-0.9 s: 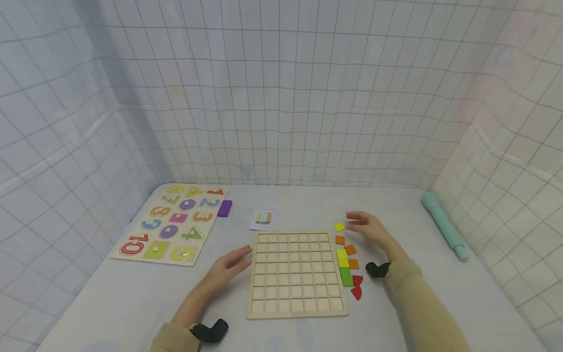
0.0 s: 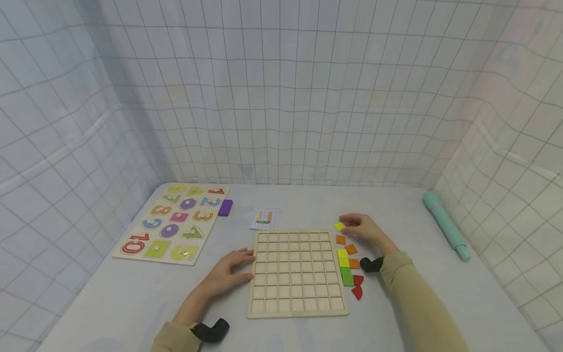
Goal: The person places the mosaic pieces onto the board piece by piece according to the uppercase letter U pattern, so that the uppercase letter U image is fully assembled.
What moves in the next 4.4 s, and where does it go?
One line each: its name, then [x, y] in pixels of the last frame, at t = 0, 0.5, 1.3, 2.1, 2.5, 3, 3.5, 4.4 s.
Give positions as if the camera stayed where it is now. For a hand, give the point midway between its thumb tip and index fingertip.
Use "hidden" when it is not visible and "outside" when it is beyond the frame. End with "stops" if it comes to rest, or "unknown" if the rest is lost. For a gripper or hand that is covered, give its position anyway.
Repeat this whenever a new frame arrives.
yellow square tile: [340, 226] [339, 227] [341, 225] [325, 205] [295, 212] [279, 232] [273, 244] [272, 246]
right hand: [331, 224] [331, 226] [334, 224] [318, 206] [289, 214] [267, 232] [265, 240] [267, 240]

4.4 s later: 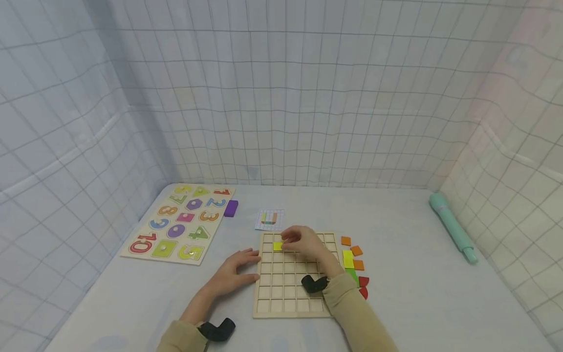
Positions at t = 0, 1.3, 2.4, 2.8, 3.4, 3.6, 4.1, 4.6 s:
right hand: [273, 241] [334, 242] [338, 249] [339, 251] [339, 253] stops

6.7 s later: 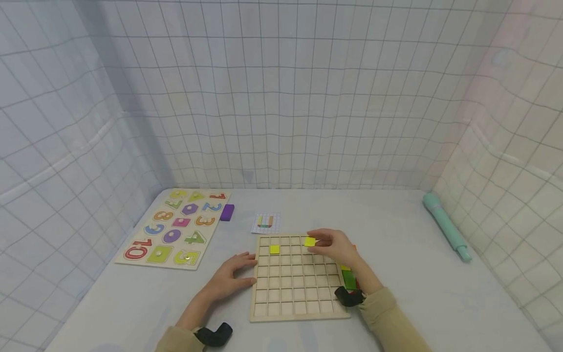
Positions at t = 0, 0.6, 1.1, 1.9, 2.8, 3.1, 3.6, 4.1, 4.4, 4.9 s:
yellow square tile: [310, 242] [276, 255] stops
right hand: [299, 242] [264, 255] [263, 257] [264, 256] [320, 242] [328, 245] [331, 251] [334, 254] [337, 256] [337, 260]

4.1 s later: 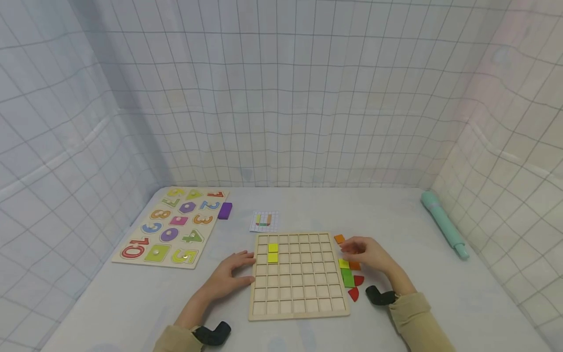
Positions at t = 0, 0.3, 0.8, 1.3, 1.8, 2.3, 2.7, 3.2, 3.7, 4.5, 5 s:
yellow square tile: [344, 264] [344, 264] [344, 264] [344, 264] [344, 264] [345, 264] [344, 264] [341, 256] [324, 251] [278, 260] [273, 266]
right hand: [332, 252] [335, 255] [336, 258] [336, 262] [336, 264] [335, 264] [335, 264] [329, 259] [313, 252] [266, 261] [261, 268]

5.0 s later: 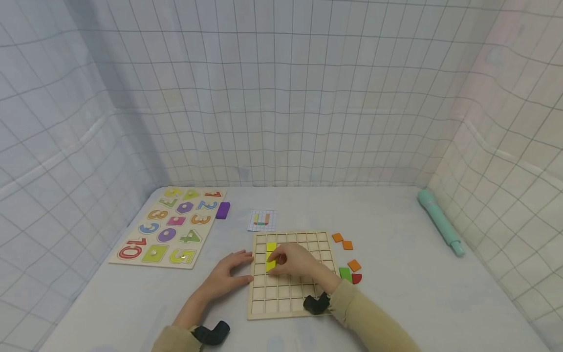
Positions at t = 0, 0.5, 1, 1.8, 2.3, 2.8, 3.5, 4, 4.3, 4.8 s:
right hand: [259, 267] [259, 268] [260, 268] [298, 245] [328, 250] [338, 262] [343, 270] [347, 275] stops

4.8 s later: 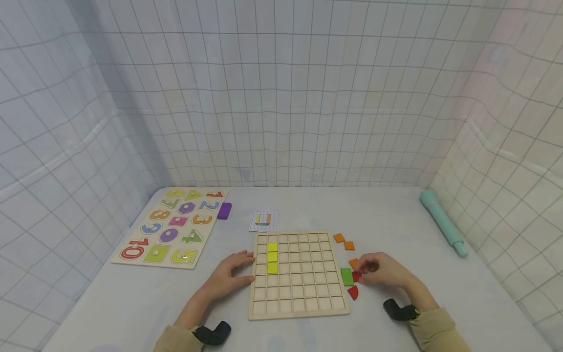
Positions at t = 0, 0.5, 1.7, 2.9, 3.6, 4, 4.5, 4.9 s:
red quarter-circle tile: [356, 277] [357, 274] [359, 270] [333, 264] [280, 268] [274, 274] stops
right hand: [348, 276] [347, 274] [348, 272] [323, 267] [271, 271] [263, 277] stops

